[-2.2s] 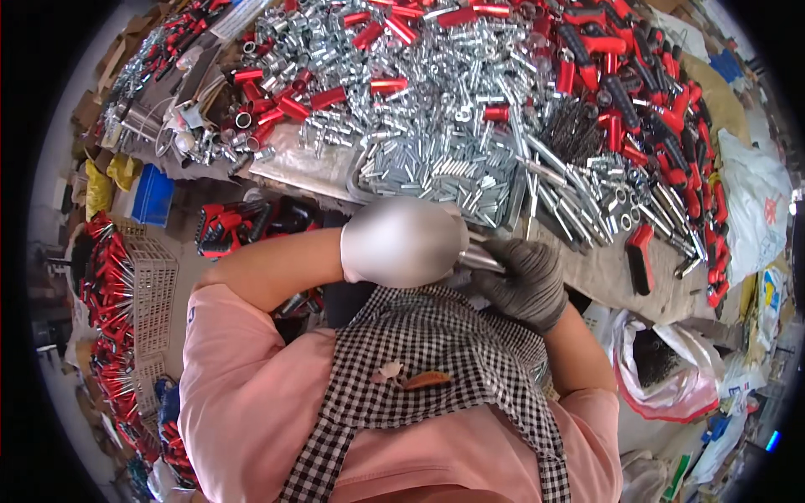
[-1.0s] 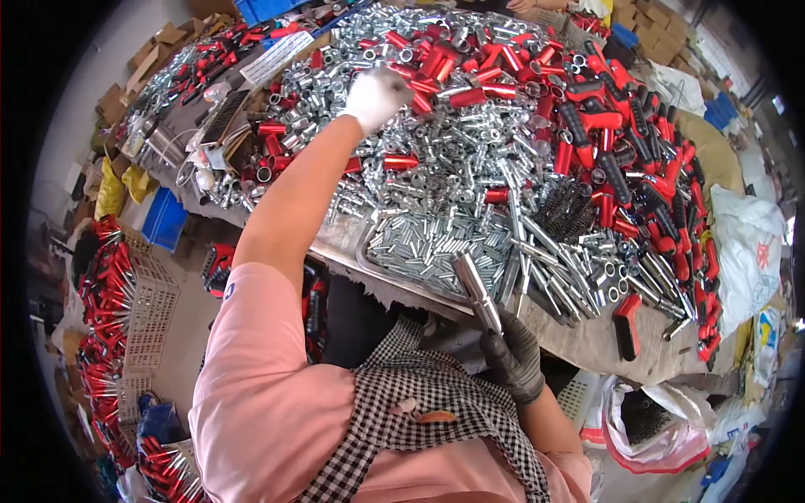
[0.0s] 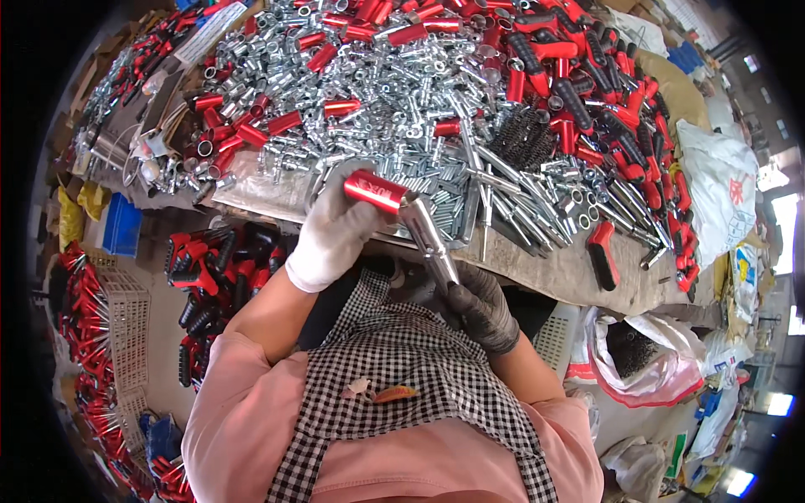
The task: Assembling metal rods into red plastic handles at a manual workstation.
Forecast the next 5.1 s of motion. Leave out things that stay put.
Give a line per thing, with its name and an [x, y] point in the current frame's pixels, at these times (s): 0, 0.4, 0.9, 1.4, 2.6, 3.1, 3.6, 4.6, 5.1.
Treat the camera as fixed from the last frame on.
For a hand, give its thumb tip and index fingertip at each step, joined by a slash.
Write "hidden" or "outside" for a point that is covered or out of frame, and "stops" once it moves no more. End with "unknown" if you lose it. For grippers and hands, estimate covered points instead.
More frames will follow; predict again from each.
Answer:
silver metal barrel rod: [433, 248] [423, 265] [407, 280] [412, 279] [416, 279] [401, 288] [408, 304] [384, 310] [376, 304]
red metal sleeve with lettering: [375, 191] [402, 205] [378, 231] [375, 235] [381, 236] [393, 232] [423, 252] [400, 264] [388, 261]
left hand: [363, 199]/[372, 165] [391, 198]/[408, 168] [351, 190]/[395, 183] [391, 261]/[392, 178] [391, 274]/[388, 173] [385, 205]/[411, 201] [432, 277]/[434, 284] [417, 288]/[409, 299] [407, 287]/[400, 294]
right hand: [456, 289]/[425, 268] [443, 281]/[405, 273] [420, 303]/[393, 283] [422, 303]/[403, 284] [428, 298]/[402, 282] [413, 296]/[390, 278] [542, 137]/[556, 145] [543, 127]/[556, 138] [522, 169]/[526, 151]

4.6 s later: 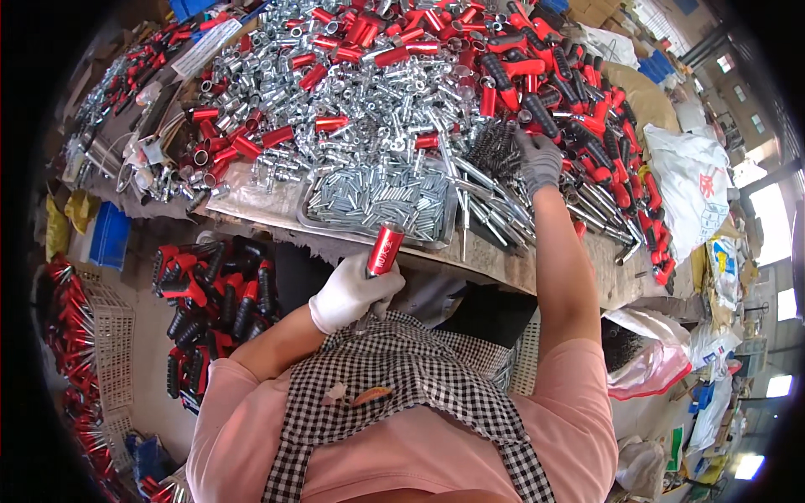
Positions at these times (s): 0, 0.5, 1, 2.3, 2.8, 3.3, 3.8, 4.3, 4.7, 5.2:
silver metal barrel rod: [370, 299] [361, 296] [363, 289] [383, 300] [385, 308] [374, 293] [357, 273] [334, 324] [364, 301] [357, 291]
red metal sleeve with lettering: [385, 251] [374, 250] [378, 251] [408, 293] [409, 301] [400, 284] [384, 270] [389, 324] [392, 302] [388, 293]
black coil spring: hidden hidden [513, 130] [443, 294] [439, 298] [435, 274] [422, 271] hidden hidden hidden
red and black plastic pistol handle: [580, 228] [580, 228] [580, 228] [580, 228] [580, 228] [566, 236] [503, 286] [433, 305] [421, 316] [413, 313]
left hand: [400, 277]/[393, 289] [391, 277]/[384, 286] [393, 279]/[385, 288] [400, 312]/[392, 297] [406, 319]/[398, 303] [394, 299]/[391, 286] [363, 273]/[363, 262] [365, 354]/[359, 345] [368, 316]/[365, 304] [363, 303]/[357, 288]
right hand: [514, 133]/[527, 143] [495, 173]/[499, 156] [518, 122]/[521, 122] [447, 299]/[442, 287] [432, 308]/[428, 288] [542, 230]/[575, 197] [517, 292]/[503, 258] [442, 330]/[421, 317] [433, 330]/[419, 301] [423, 324]/[411, 285]

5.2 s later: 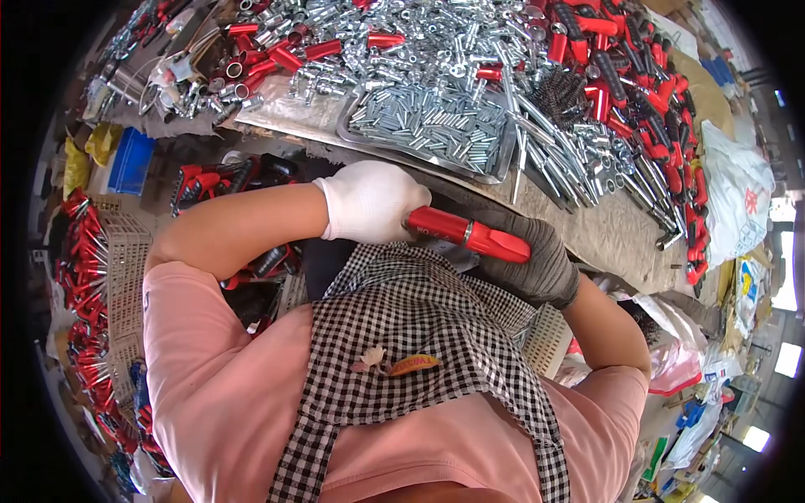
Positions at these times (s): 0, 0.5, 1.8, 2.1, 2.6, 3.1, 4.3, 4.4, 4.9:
silver metal barrel rod: [402, 218] [404, 238] [424, 85] [380, 198] [385, 167] [386, 155] [370, 230] [411, 229] [385, 145]
red metal sleeve with lettering: [439, 224] [433, 246] [458, 189] [464, 212] [457, 202] [460, 188] [445, 238] [447, 233] [452, 184]
red and black plastic pistol handle: [499, 244] [487, 267] [472, 281] [529, 243] [511, 238] [514, 230] [535, 223] [531, 227] [502, 222]
left hand: [408, 233]/[402, 215] [402, 259]/[397, 241] [449, 137]/[442, 125] [412, 242]/[422, 220] [423, 178]/[424, 170] [423, 171]/[426, 160] [405, 276]/[408, 266] [417, 255]/[418, 237] [425, 158]/[418, 152]
right hand: [476, 265]/[467, 218] [480, 289]/[464, 250] [511, 228]/[441, 217] [504, 256]/[492, 223] [493, 257]/[470, 212] [500, 237]/[484, 196] [497, 246]/[494, 204] [484, 247]/[482, 209] [483, 234]/[467, 198]

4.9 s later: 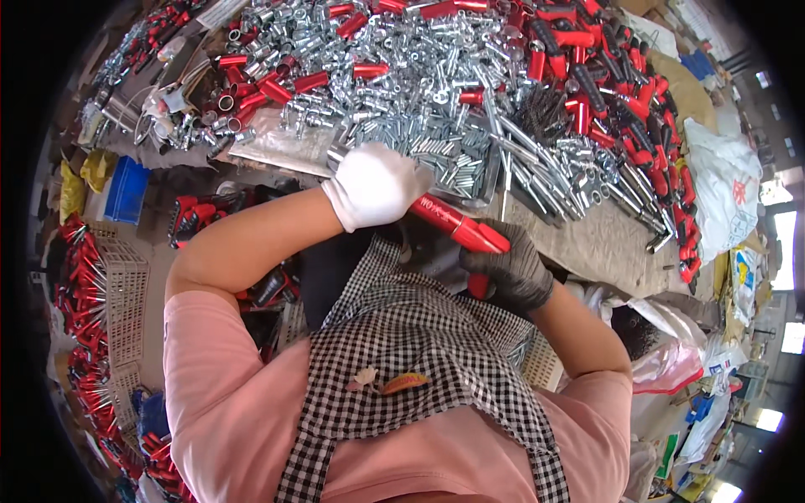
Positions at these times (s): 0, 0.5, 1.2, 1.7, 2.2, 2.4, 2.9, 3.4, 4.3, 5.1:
silver metal barrel rod: [371, 179] [414, 256] [411, 247] [411, 248] [366, 196] [367, 151] [313, 154] [354, 248] hidden [316, 220]
red metal sleeve with lettering: [435, 213] [446, 257] [449, 251] [448, 252] [424, 227] [430, 212] [369, 232] hidden hidden hidden
red and black plastic pistol handle: [482, 246] [519, 234] [519, 236] [511, 251] [470, 261] [471, 259] [397, 276] [308, 287] [274, 275] [282, 278]
small silver nozzle tip: hidden hidden hidden hidden hidden hidden hidden [451, 112] hidden [338, 200]
left hand: [409, 189]/[402, 184] [425, 291]/[410, 278] [412, 268]/[408, 255] [412, 265]/[403, 254] [389, 201]/[394, 193] [321, 154]/[316, 132] [329, 141]/[313, 181] [352, 288]/[347, 286] [332, 234]/[363, 193] [337, 226]/[335, 212]
right hand: [465, 259]/[450, 225] [503, 265]/[488, 252] [501, 270]/[487, 240] [493, 266]/[487, 241] [457, 278]/[445, 242] [441, 275]/[451, 224] [387, 278]/[391, 231] [438, 129]/[475, 102] [361, 240]/[299, 208] [308, 40]/[306, 27]

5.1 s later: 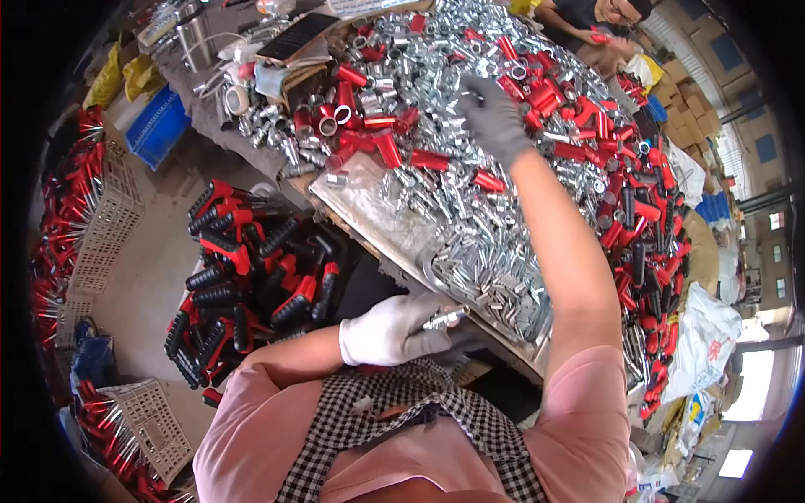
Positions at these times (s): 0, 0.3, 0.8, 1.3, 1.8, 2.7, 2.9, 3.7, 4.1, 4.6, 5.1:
silver metal barrel rod: [421, 326] [449, 329] [476, 375] [482, 377] [473, 377] [478, 375] [480, 372] [481, 378] [482, 377] [479, 372] [487, 397]
red and black plastic pistol handle: [367, 368] [379, 368] [389, 370] [399, 372] [398, 370] [397, 366] [398, 365] [407, 367] [411, 367] [417, 362] [435, 415]
small silver nozzle tip: [452, 317] [477, 322] [524, 371] [528, 374] hidden hidden [528, 375] [520, 384] [525, 378] [522, 377] [498, 396]
silver threaded collar: [468, 98] [494, 321] [505, 375] [515, 381] [512, 391] [513, 387] [515, 379] [513, 383] [513, 382] [503, 376] [496, 400]
left hand: [445, 343]/[445, 326] [453, 358]/[454, 335] [481, 392]/[484, 372] [487, 394]/[490, 372] [476, 397]/[483, 376] [479, 391]/[488, 370] [480, 390]/[488, 370] [490, 394]/[492, 372] [490, 395]/[494, 371] [483, 389]/[486, 370] [494, 394]/[511, 375]
right hand: [459, 103]/[460, 83] [508, 331]/[497, 314] [498, 397]/[521, 353] [522, 398]/[555, 348] [512, 403]/[510, 392] [507, 405]/[511, 391] [511, 393]/[514, 369] [520, 390]/[540, 348] [521, 396]/[534, 353] [504, 398]/[503, 373] [460, 420]/[463, 397]

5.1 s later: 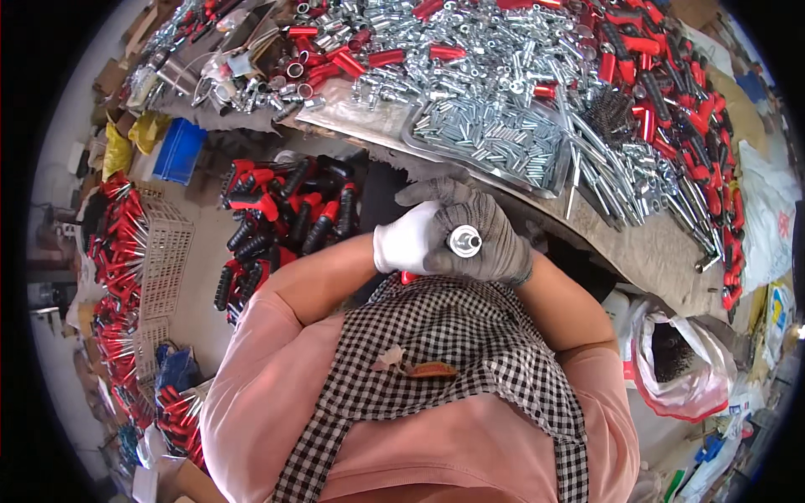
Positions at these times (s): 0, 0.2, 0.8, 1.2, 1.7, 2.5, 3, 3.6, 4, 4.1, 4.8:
silver metal barrel rod: [458, 244] [472, 226] [473, 241] [394, 189] [466, 239] hidden hidden hidden hidden hidden hidden
red and black plastic pistol handle: [407, 277] [394, 234] [412, 268] [445, 225] [515, 278] [502, 270] hidden hidden hidden hidden hidden
small silver nozzle tip: [473, 241] [489, 219] [486, 238] [332, 177] hidden hidden hidden hidden hidden hidden hidden
silver threaded collar: [464, 241] [479, 221] [478, 237] [357, 181] hidden hidden hidden hidden hidden hidden hidden
left hand: [476, 245]/[490, 220] [471, 224]/[483, 201] [477, 246]/[488, 210] [434, 215]/[421, 214] [480, 230]/[495, 232] [493, 247]/[501, 251] [497, 212]/[506, 223] [494, 243]/[491, 236] [495, 268]/[484, 249] [500, 260]/[491, 240] [493, 267]/[485, 250]
right hand: [421, 268]/[420, 241] [430, 219]/[442, 211] [441, 257]/[444, 234] [475, 258]/[480, 201] [516, 275]/[509, 266] [496, 263]/[497, 260] unknown

